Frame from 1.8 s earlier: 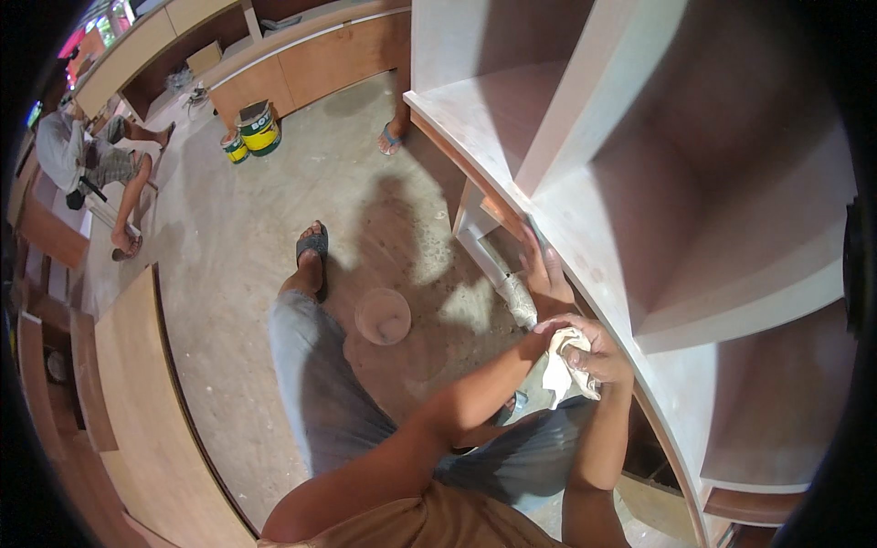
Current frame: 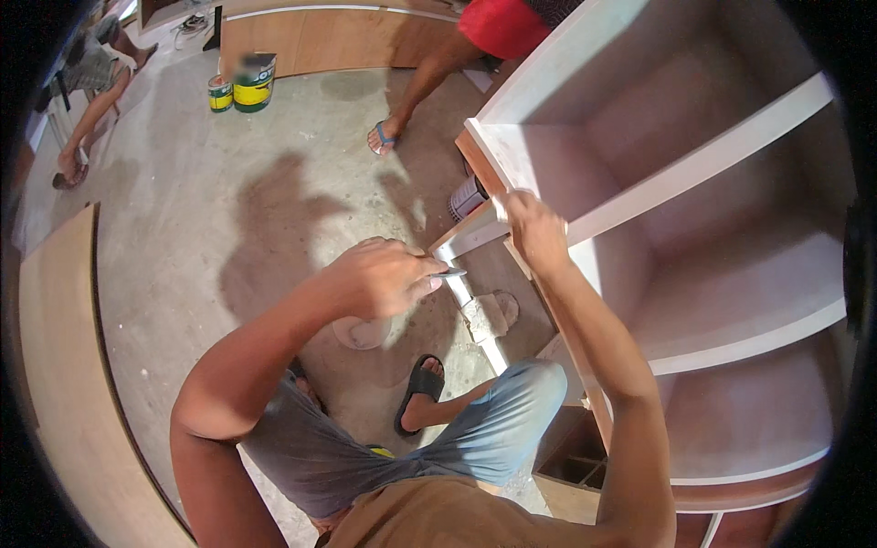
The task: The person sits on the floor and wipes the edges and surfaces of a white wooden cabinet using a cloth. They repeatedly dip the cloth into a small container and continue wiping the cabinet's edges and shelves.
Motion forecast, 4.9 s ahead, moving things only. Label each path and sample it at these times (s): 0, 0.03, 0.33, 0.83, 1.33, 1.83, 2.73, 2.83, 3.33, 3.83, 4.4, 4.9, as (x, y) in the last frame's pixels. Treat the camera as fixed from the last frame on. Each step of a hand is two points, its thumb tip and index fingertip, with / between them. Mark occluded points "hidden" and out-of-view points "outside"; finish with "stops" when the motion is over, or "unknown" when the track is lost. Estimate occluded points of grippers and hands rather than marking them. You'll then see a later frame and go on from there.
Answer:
white cloth rag: (528, 208) (512, 191) (514, 129) (539, 179) (468, 122) (544, 202) (491, 136) (479, 113) (552, 250) (633, 424) (638, 432) (638, 431)
folded blue-grey sandpaper: (449, 273) (449, 270) (418, 279) (439, 280) (437, 286) (458, 284) (412, 282) (414, 278) (444, 279) (360, 280) hidden hidden
left hand: (438, 283)/(445, 270) (436, 280)/(443, 267) (408, 286)/(401, 283) (424, 286)/(418, 286) (423, 293)/(418, 292) (444, 288)/(438, 285) (397, 288)/(400, 283) (401, 285)/(399, 283) (432, 282)/(422, 281) (340, 290)/(347, 283) (358, 321)/(344, 305) (368, 313)/(361, 308)
right hand: (517, 219)/(512, 198) (510, 201)/(504, 179) (472, 136)/(468, 118) (513, 199)/(509, 174) (481, 147)/(469, 129) (525, 249)/(521, 227) (488, 162)/(481, 151) (474, 136)/(466, 123) (551, 285)/(548, 262) (644, 423)/(647, 415) (660, 432)/(656, 421) (658, 425)/(659, 417)

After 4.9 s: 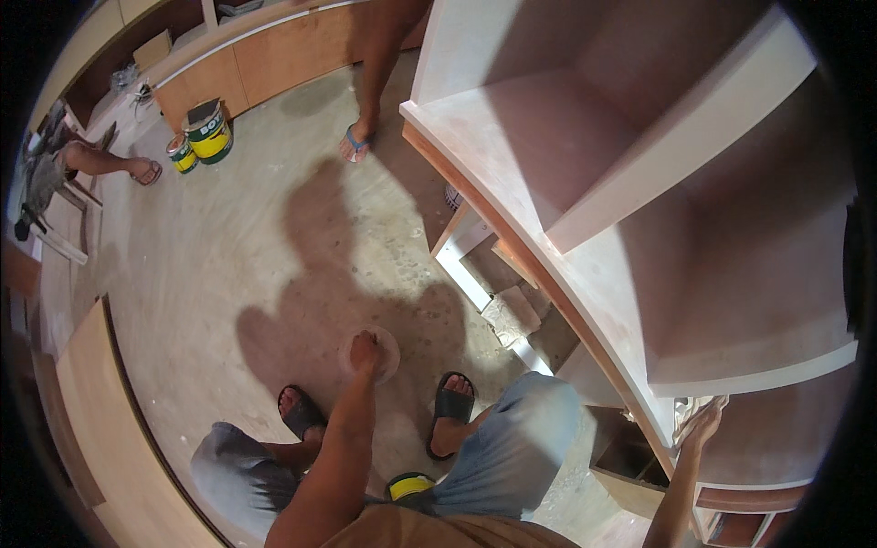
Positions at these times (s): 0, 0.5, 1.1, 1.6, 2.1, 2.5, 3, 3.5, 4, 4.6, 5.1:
white cloth rag: (696, 416) (696, 414) (707, 410) (703, 405) (699, 395) (703, 389) (699, 380) (705, 390) (705, 400) (698, 387) (698, 384)
folded blue-grey sandpaper: hidden (390, 349) hidden hidden hidden (383, 337) (379, 340) (377, 333) (378, 331) (378, 339) (370, 331)
right hand: (718, 407)/(719, 396) (723, 404)/(725, 392) (723, 410)/(734, 393) (723, 403)/(724, 385) (724, 399)/(725, 381) (721, 397)/(723, 381) (717, 387)/(714, 376) (721, 393)/(720, 379) (721, 399)/(722, 385) (717, 390)/(718, 375) (721, 387)/(713, 382)

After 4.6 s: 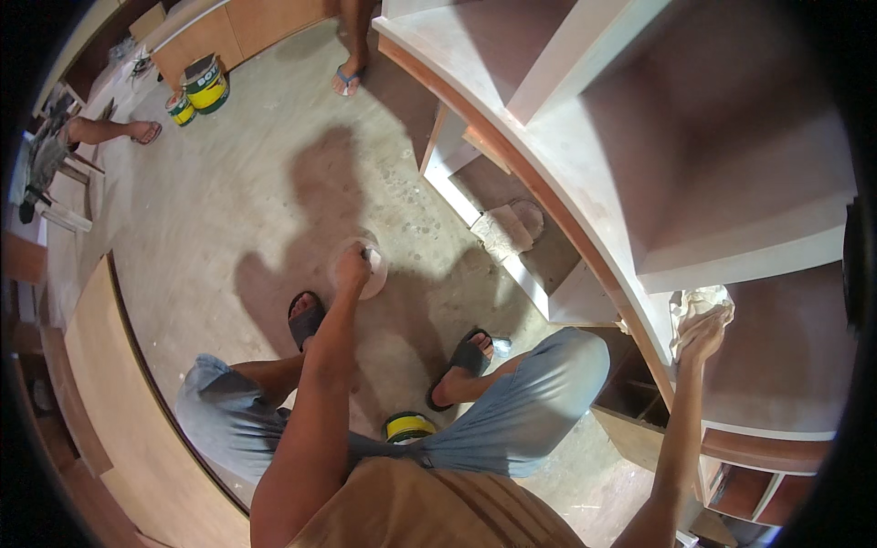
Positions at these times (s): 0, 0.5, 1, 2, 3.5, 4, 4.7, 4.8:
white cloth rag: (699, 312) (698, 303) (692, 295) (668, 300) (665, 297) stops
folded blue-grey sandpaper: (366, 253) (357, 244) (366, 254) (506, 161) (463, 121) (480, 135) (456, 111) (480, 140)
left hand: (364, 254)/(362, 251) (366, 242)/(360, 239) (371, 255)/(363, 250) (518, 151)/(512, 148) (474, 107)/(474, 112) (487, 122)/(486, 120) (472, 101)/(471, 102) (488, 124)/(477, 120)
right hand: (719, 315)/(719, 301) (722, 308)/(714, 302) (712, 300)/(705, 289) (708, 253)/(698, 242) (705, 253)/(697, 240) (710, 250)/(698, 238) (704, 256)/(698, 247) (704, 247)/(694, 236)

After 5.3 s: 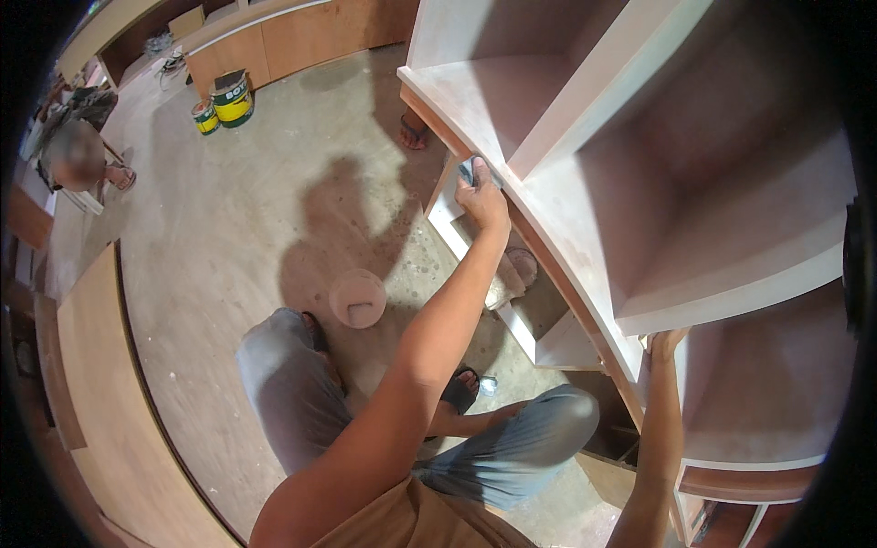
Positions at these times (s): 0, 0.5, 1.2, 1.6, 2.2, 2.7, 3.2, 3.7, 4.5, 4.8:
folded blue-grey sandpaper: (470, 171) (499, 206) (482, 177) (420, 118) (429, 126) (425, 128) (411, 109) (387, 89) (439, 139) (521, 236)
left hand: (484, 169)/(484, 170) (499, 185)/(497, 183) (489, 169)/(494, 170) (422, 106)/(431, 112) (434, 114)/(442, 120) (434, 116)/(440, 122) (414, 95)/(422, 101) (392, 78)/(402, 85) (445, 125)/(451, 131) (532, 223)/(531, 219)

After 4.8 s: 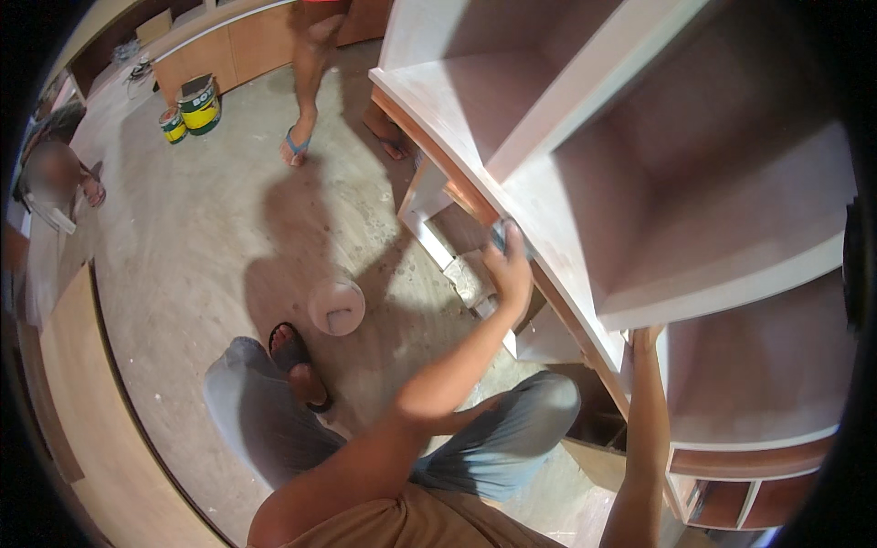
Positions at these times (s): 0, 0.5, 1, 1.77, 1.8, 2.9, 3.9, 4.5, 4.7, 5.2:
white cloth rag: hidden (621, 323) (622, 325) (631, 328) (644, 331) (383, 72) (578, 265) (599, 469) (506, 507) hidden
folded blue-grey sandpaper: (502, 237) (480, 205) (495, 228) (342, 310) (350, 308) (358, 288) (353, 288) (336, 301) stops
left hand: (512, 224)/(511, 219) (492, 204)/(493, 204) (497, 207)/(494, 203) (345, 302)/(340, 296) (352, 305)/(347, 295) (356, 286)/(353, 287) (351, 288)/(349, 281) (339, 303)/(332, 297) (345, 313)/(339, 303) (342, 316)/(332, 309)
right hand: (660, 295)/(657, 282) (656, 282)/(650, 274) (657, 285)/(651, 280) (673, 307)/(666, 302) (681, 314)/(675, 308) (383, 87)/(370, 65) (555, 308)/(554, 268) (617, 452)/(616, 451) (503, 478)/(497, 477) (418, 411)/(422, 412)

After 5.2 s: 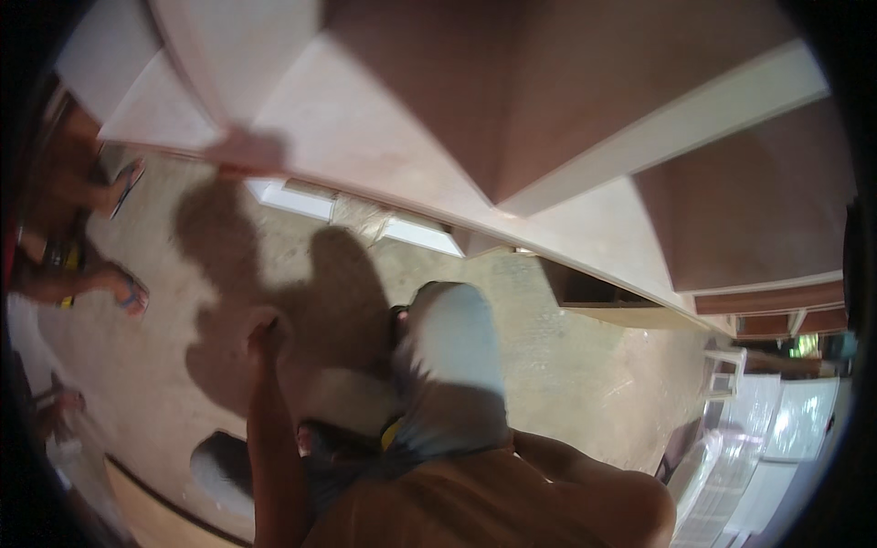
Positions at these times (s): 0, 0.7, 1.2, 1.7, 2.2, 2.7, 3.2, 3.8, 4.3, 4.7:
white cloth rag: hidden hidden hidden hidden (598, 415) (631, 185) (580, 145) (566, 139) (568, 145) (565, 136)
folded blue-grey sandpaper: (271, 323) (274, 332) (272, 332) (303, 333) (332, 336) (331, 335) (331, 334) (307, 337) (321, 354) (313, 345)
green and yellow paint can: (392, 434) (418, 447) (443, 451) (443, 454) (443, 454) (443, 454) (443, 454) (443, 454) hidden hidden
left hand: (280, 327)/(270, 325) (282, 331)/(271, 333) (267, 338)/(265, 331) (301, 343)/(297, 335) (335, 343)/(331, 343) (341, 335)/(337, 333) (329, 341)/(328, 337) (310, 340)/(305, 338) (317, 355)/(300, 340) (318, 343)/(304, 333)
right hand: (407, 362)/(413, 360) (423, 381)/(429, 377) (428, 375)/(432, 370) (410, 360)/(415, 361) (612, 390)/(598, 397) (671, 149)/(640, 137) (598, 105)/(578, 107) stops

